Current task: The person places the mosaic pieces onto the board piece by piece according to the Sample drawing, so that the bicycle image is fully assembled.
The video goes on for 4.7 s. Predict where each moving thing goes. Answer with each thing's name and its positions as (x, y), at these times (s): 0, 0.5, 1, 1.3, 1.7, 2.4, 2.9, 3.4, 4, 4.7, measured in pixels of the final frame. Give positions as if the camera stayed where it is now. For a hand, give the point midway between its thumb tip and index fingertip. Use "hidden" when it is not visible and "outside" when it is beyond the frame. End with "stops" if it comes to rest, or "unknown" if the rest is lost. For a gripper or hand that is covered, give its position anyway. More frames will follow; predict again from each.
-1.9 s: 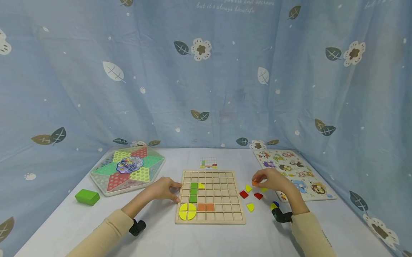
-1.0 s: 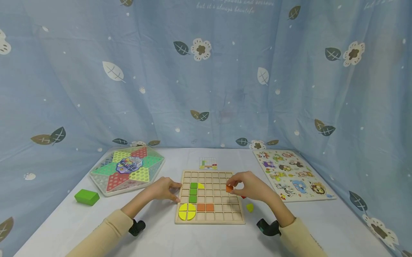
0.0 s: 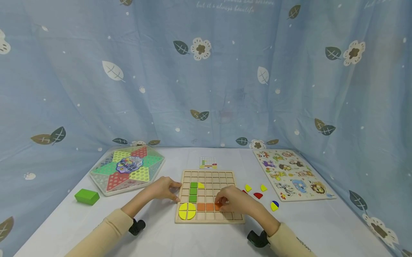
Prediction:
red quarter-circle tile: (258, 196) (258, 196) (258, 196) (257, 195) (256, 194) (254, 188) (242, 188) (228, 197) (226, 199) (227, 200)
right hand: (217, 210) (227, 197) (252, 193) (258, 198) (258, 197) (254, 192) (242, 192) (228, 200) (226, 202) (234, 192)

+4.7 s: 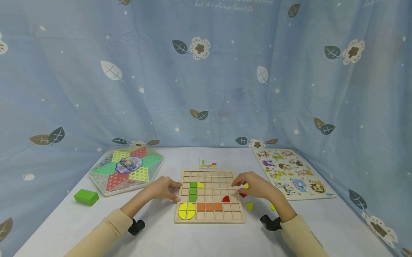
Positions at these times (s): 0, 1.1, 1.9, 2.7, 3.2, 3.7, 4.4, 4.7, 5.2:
red quarter-circle tile: (243, 195) (243, 192) (239, 190) (233, 198) stops
yellow quarter-circle tile: (246, 186) (246, 186) (246, 186) (246, 186) (246, 186) (247, 187) (247, 188) (241, 191) (229, 202)
right hand: (234, 191) (243, 195) (238, 193) (233, 201) (242, 187) (246, 190) (246, 190) (240, 194) (227, 206)

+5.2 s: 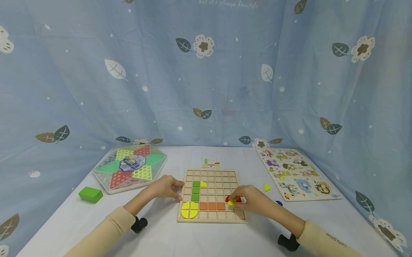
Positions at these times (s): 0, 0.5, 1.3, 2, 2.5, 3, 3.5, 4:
right hand: (230, 206) (228, 210) (237, 206) (264, 193) (266, 190) (267, 191) stops

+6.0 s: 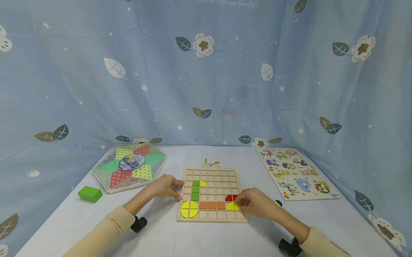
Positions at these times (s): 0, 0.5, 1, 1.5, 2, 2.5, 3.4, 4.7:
yellow quarter-circle tile: (253, 206) (253, 206) (253, 206) (253, 206) (252, 207) (240, 208) (231, 213) (231, 213)
right hand: (237, 209) (246, 207) (252, 209) (253, 209) (252, 210) (240, 214) (231, 219) (255, 215)

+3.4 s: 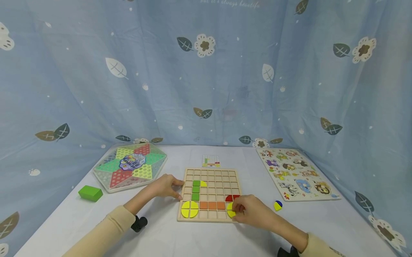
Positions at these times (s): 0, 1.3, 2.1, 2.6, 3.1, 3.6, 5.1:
yellow quarter-circle tile: (277, 206) hidden (277, 206) (276, 206) (274, 209) (276, 212) (253, 208)
right hand: (231, 219) (256, 215) (276, 213) (276, 212) (275, 215) (274, 216) (250, 212)

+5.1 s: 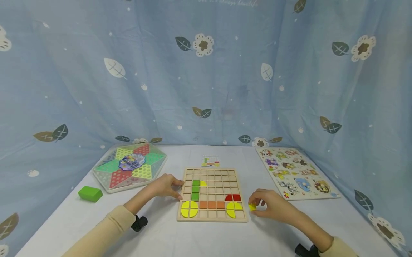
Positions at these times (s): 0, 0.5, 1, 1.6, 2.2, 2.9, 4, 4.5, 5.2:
yellow quarter-circle tile: (252, 207) (241, 208) (240, 211) stops
blue quarter-circle tile: hidden (278, 200) (278, 200) (278, 200) (278, 201) (278, 201) (277, 203) (270, 199) (238, 199)
right hand: (250, 211) (240, 213) (237, 218) (238, 218) (248, 212) (274, 207) (276, 207) (270, 203) (236, 203)

